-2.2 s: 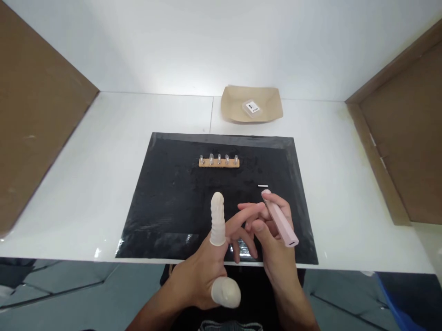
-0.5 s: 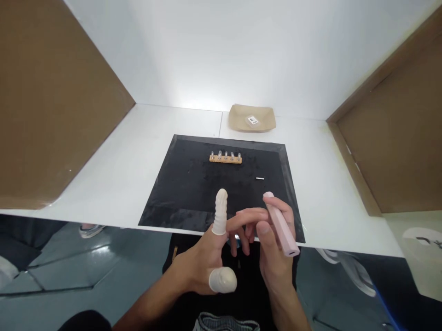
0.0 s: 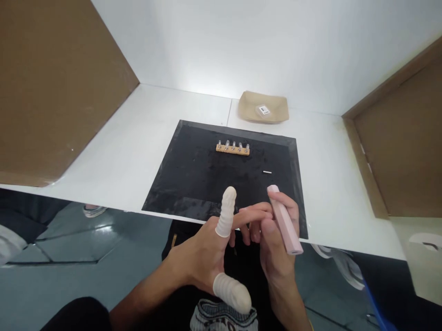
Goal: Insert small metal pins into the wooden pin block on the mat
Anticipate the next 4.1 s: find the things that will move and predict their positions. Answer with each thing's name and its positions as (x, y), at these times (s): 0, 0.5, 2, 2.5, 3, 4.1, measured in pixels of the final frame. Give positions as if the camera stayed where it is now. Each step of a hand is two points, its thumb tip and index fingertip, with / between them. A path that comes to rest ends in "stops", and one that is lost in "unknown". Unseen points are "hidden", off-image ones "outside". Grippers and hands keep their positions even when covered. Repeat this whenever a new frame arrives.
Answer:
pink pen-shaped tool: (285, 221) (292, 202) (292, 193) (291, 189) (290, 183) (292, 177)
left hand: outside/(225, 184) (281, 284)/(255, 171) unknown
right hand: (265, 218)/(272, 196) (272, 195)/(277, 187) (272, 184)/(276, 180) (268, 186)/(276, 178) (274, 178)/(281, 171) (275, 170)/(288, 162)

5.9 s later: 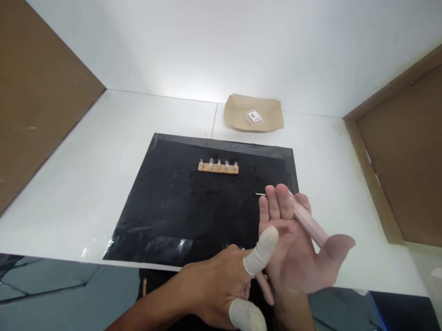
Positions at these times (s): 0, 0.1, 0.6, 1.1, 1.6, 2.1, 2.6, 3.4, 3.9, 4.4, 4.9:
pink pen-shaped tool: (308, 222) (309, 222) (305, 231) (287, 226) (283, 228) (287, 207) (281, 213) (316, 231) (322, 199) (291, 155) (290, 159)
right hand: (361, 239)/(304, 197) (358, 241)/(303, 197) (336, 247)/(294, 207) (265, 230)/(273, 205) (267, 237)/(268, 205) (281, 211)/(272, 192) (266, 217)/(269, 194) (293, 218)/(302, 212) (310, 184)/(301, 169) (286, 144)/(276, 153) (282, 154)/(277, 157)

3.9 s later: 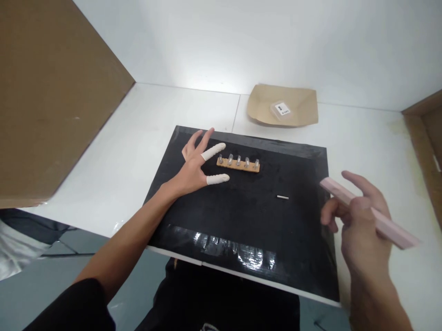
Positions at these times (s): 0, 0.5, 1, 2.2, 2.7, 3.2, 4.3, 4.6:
pink pen-shaped tool: (368, 213) (328, 156) (327, 161) (320, 160) (319, 161) (317, 161) (312, 161) (311, 161)
left hand: (228, 178)/(226, 147) (226, 170)/(226, 148) (224, 165)/(222, 152) (221, 164)/(221, 155) (220, 163)/(222, 154) (221, 166)/(222, 153) (234, 168)/(236, 153) (237, 166)/(238, 155)
right hand: (353, 193)/(340, 173) (323, 142)/(307, 152) (318, 154)/(309, 157) (299, 159)/(302, 152) (297, 160)/(300, 153) (297, 160)/(299, 153) (292, 160)/(293, 154) (290, 160)/(291, 155)

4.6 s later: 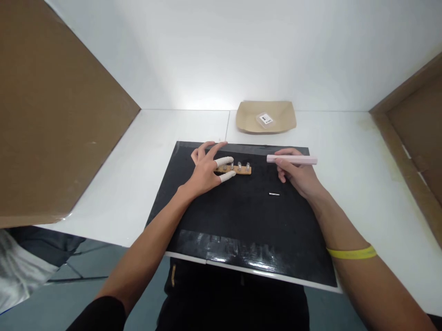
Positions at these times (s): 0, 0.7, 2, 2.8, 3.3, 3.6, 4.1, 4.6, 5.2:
pink pen-shaped tool: (292, 159) (290, 160) (288, 162) (287, 162) (285, 163) (284, 164) (289, 165) (290, 167) (287, 170)
left hand: (232, 171)/(231, 161) (235, 168)/(234, 162) (236, 167)/(235, 162) (218, 170)/(218, 165) (219, 168)/(219, 164) (219, 169)/(219, 165) (220, 168)/(222, 167) (217, 166)/(218, 160) (212, 164)/(216, 161)
right hand: (274, 160)/(276, 156) (272, 160)/(274, 157) (270, 161)/(272, 158) (269, 163)/(272, 159) (266, 165)/(269, 160) (266, 166)/(269, 161) (271, 166)/(275, 161) (273, 165)/(277, 160) (268, 169)/(272, 163)

